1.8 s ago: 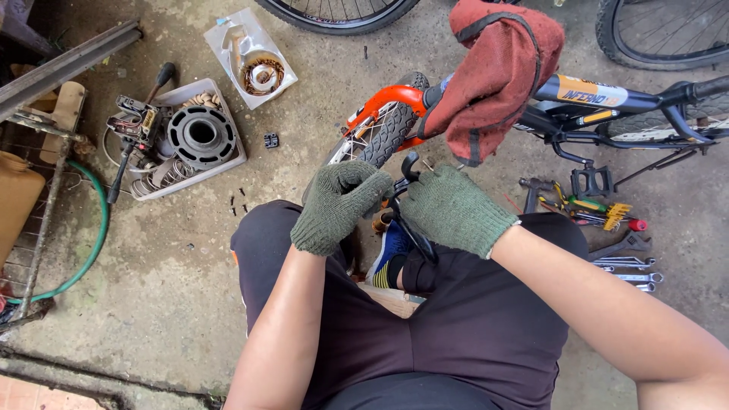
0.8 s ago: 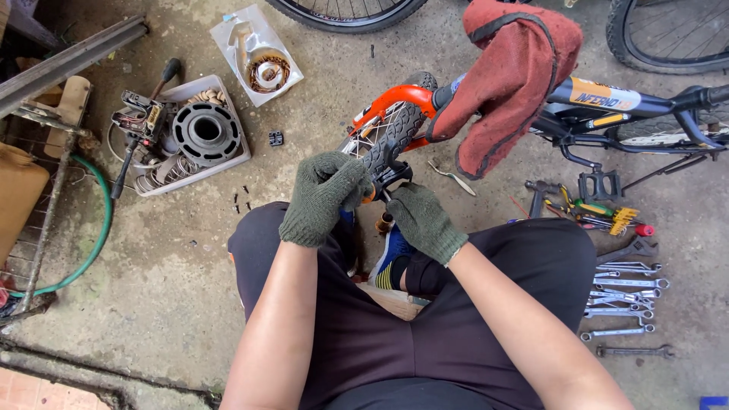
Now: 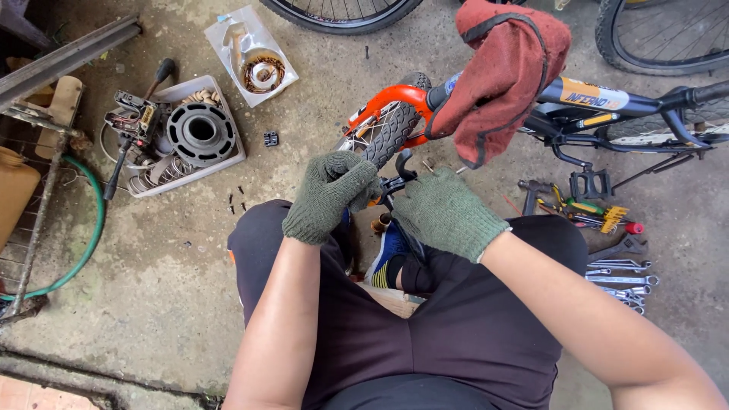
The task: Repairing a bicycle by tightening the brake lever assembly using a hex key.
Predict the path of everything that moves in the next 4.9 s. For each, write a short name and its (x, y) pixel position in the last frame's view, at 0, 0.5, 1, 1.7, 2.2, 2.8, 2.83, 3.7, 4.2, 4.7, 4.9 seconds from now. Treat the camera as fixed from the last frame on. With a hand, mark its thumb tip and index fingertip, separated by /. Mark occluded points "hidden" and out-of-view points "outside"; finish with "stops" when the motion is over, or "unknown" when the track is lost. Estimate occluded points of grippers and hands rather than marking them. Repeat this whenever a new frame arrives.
silver hex key: (426, 186) (430, 184) (406, 191) (393, 198) (427, 206) (455, 175) (455, 174) (397, 209) (399, 218) (397, 192) (395, 196)
left hand: (377, 169)/(372, 183) (380, 170)/(376, 184) (379, 171)/(376, 184) (376, 158)/(371, 177) (376, 157)/(372, 176) (377, 174)/(381, 181) (377, 174)/(381, 183) (385, 172)/(380, 190) (366, 160)/(366, 179) (385, 162)/(377, 181) (377, 164)/(372, 184)
right hand: (406, 215)/(409, 202) (413, 218)/(413, 202) (409, 220)/(407, 198) (396, 210)/(393, 208) (398, 219)/(396, 211) (404, 211)/(402, 191) (404, 211)/(402, 191) (395, 219)/(394, 205) (401, 228)/(399, 222) (406, 214)/(402, 196) (413, 216)/(399, 188)

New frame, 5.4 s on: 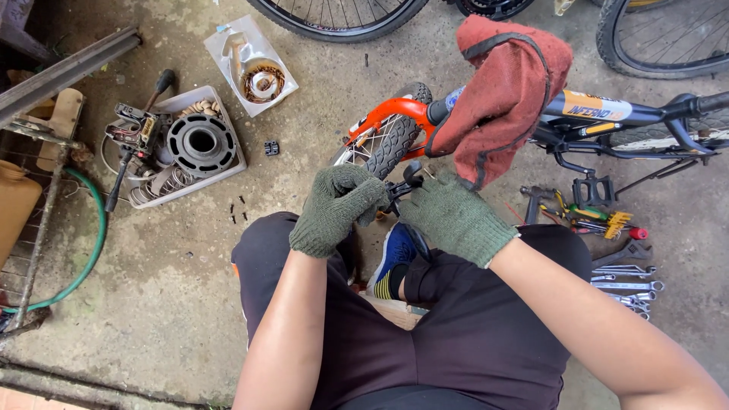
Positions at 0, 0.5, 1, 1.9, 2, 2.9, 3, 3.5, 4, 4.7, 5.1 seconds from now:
silver hex key: (406, 198) (397, 204) (397, 214) (441, 202) (440, 201) (425, 185) (422, 188) (399, 209) stops
left hand: (384, 183)/(381, 199) (382, 180)/(380, 199) (382, 182)/(379, 201) (388, 176)/(383, 201) (387, 177)/(383, 202) (379, 174)/(377, 200) (375, 169)/(371, 197) (371, 168)/(371, 192) (366, 172)/(362, 195) stops
right hand: (435, 220)/(427, 201) (415, 210)/(413, 204) (400, 226)/(400, 220) (410, 222)/(408, 196) (413, 219)/(410, 196) (422, 184)/(421, 177) (428, 198)/(422, 189) (403, 221)/(399, 211) (410, 223)/(389, 207) (401, 224)/(396, 204) (402, 220)/(400, 209)

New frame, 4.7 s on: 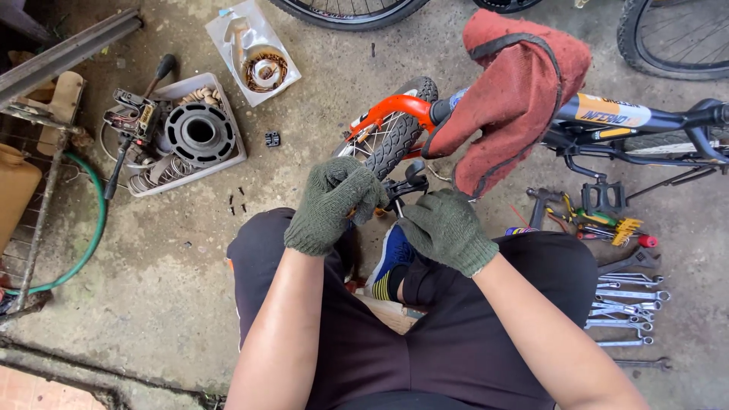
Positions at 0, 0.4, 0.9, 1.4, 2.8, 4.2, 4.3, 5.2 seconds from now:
silver hex key: (400, 211) (400, 212) (396, 207) (399, 208) (398, 211) (411, 211) (411, 211) (464, 192)
black handlebar with orange grip and brake lever: (392, 202) (392, 203) (388, 202) (391, 201) (390, 198) (408, 200) (409, 200) (391, 171)
left hand: (370, 171)/(367, 193) (366, 172)/(365, 194) (360, 170)/(362, 195) (363, 171)/(364, 191) (374, 175)/(368, 194) (398, 170)/(391, 196) (402, 171)/(394, 198) (314, 143)/(332, 131)
right hand: (405, 226)/(401, 205) (406, 222)/(405, 211) (407, 226)/(400, 199) (400, 225)/(395, 202) (430, 221)/(428, 207) (410, 222)/(406, 206) (410, 224)/(409, 211) (455, 212)/(460, 210)

